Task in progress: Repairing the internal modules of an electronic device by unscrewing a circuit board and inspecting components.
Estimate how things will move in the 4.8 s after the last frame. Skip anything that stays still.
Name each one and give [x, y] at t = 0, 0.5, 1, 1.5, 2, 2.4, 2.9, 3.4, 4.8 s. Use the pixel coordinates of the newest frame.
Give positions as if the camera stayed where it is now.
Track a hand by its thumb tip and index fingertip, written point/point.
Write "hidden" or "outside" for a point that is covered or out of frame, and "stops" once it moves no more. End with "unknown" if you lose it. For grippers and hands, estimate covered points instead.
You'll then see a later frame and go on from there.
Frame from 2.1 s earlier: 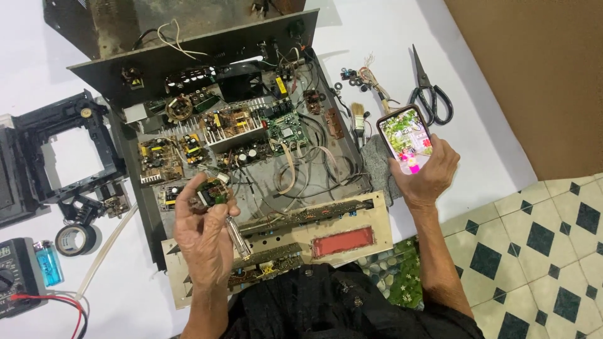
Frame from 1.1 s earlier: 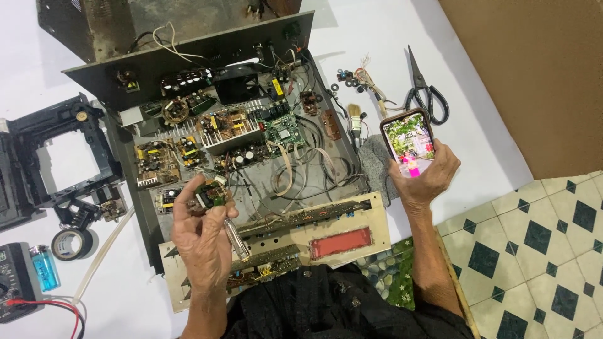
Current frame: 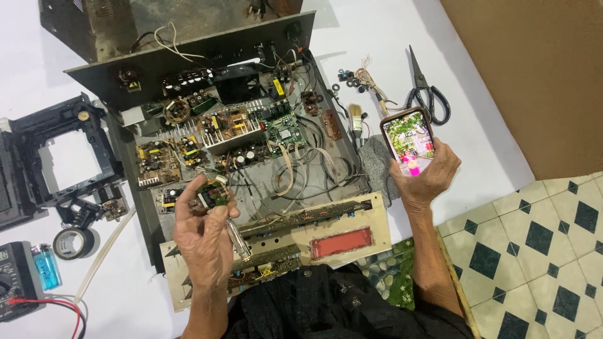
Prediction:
smartphone: [411, 142] [418, 143] [470, 150] [464, 149] [389, 194] stops
small round circuit board: [213, 194] [213, 193] [216, 190] [215, 195] [211, 185] [208, 177] [187, 191] [205, 188] [213, 189]
clear-handled screwdriver: [233, 232] [233, 232] [232, 229] [223, 239] [224, 233] [242, 220] [306, 156] [279, 183] [281, 182]
left hand: [221, 210]/[199, 179] [221, 209]/[201, 179] [228, 206]/[206, 174] [226, 209]/[201, 174] [222, 198]/[198, 167] [214, 192]/[194, 160] [197, 202]/[172, 175] [206, 201]/[191, 176] [212, 206]/[201, 178]
right hand: [394, 152]/[435, 138] [394, 156]/[442, 138] [452, 156]/[494, 143] [467, 153]/[486, 142] [430, 135]/[433, 121] [267, 224]/[256, 219] [304, 176]/[302, 159] [283, 185]/[278, 175] [281, 190]/[285, 181]

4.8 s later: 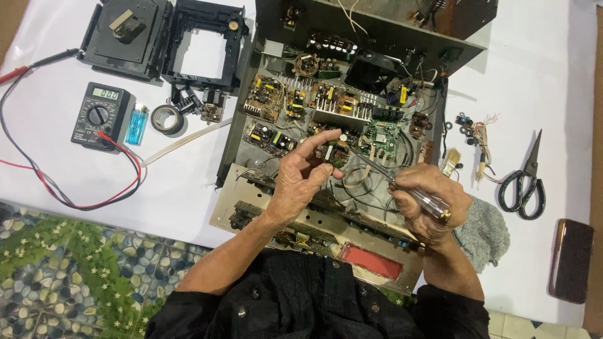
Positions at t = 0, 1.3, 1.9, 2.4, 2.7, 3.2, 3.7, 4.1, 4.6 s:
left hand: [325, 166]/[332, 137] [326, 157]/[330, 130] [334, 161]/[332, 128] [334, 161]/[331, 128] [336, 164]/[333, 131] [340, 169]/[335, 135] [343, 173]/[330, 142] [330, 164]/[332, 138] [326, 164]/[333, 141]
right hand: [394, 189]/[402, 183] [403, 182]/[407, 175] [395, 184]/[400, 181] [398, 185]/[400, 180] [395, 185]/[400, 182] [404, 188]/[407, 181] [422, 184]/[421, 175] [420, 189]/[418, 178] [411, 196]/[413, 186]

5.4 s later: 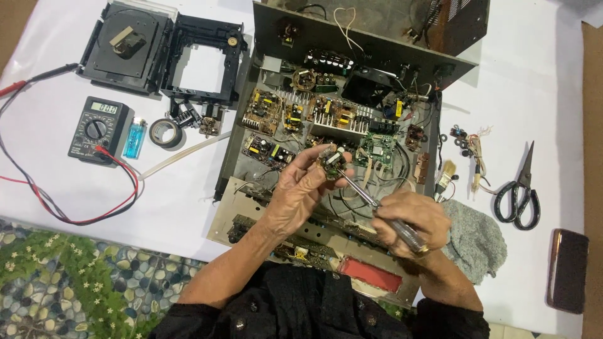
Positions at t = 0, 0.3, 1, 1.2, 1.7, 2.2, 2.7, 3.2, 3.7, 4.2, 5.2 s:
clear-handled screwdriver: [382, 211] [391, 211] [389, 205] [393, 207] [394, 207] [394, 206] [393, 201] [389, 202] [385, 203] [384, 207] [383, 211]
right hand: [372, 221]/[383, 215] [393, 225]/[390, 213] [383, 209]/[389, 203] [384, 216]/[392, 208] [385, 213]/[394, 207] [387, 209]/[395, 206] [386, 204]/[394, 201] [379, 203]/[388, 201] [375, 206]/[384, 205] [374, 211]/[382, 210] [373, 213]/[380, 209]

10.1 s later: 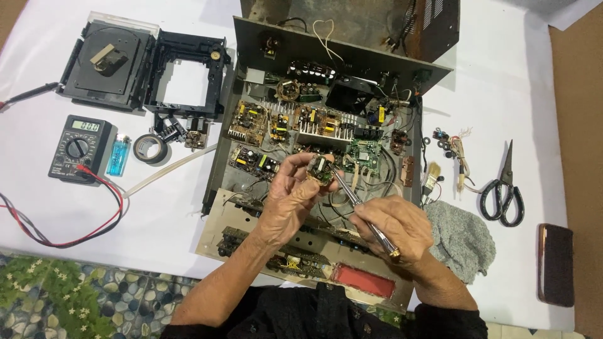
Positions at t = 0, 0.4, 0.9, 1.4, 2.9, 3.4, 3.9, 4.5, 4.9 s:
right hand: [358, 215]/[359, 209] [358, 213]/[357, 207] [363, 209]/[364, 203] [361, 213]/[367, 208] [363, 219]/[367, 213] [360, 220]/[364, 213] [360, 223]/[364, 216] [361, 219]/[366, 214] [365, 219]/[370, 215]

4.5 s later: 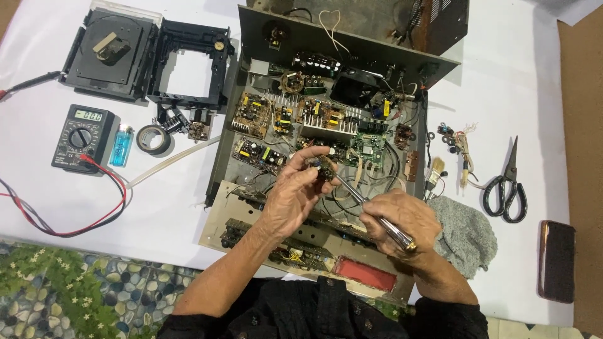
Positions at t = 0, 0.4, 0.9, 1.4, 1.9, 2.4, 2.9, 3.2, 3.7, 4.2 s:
right hand: [364, 215]/[368, 211] [367, 215]/[373, 211] [368, 215]/[372, 206] [360, 226]/[369, 210] [372, 224]/[375, 213] [375, 233]/[375, 221] [370, 227]/[371, 215] [365, 224]/[369, 214] [361, 227]/[361, 215] [364, 224]/[367, 215]

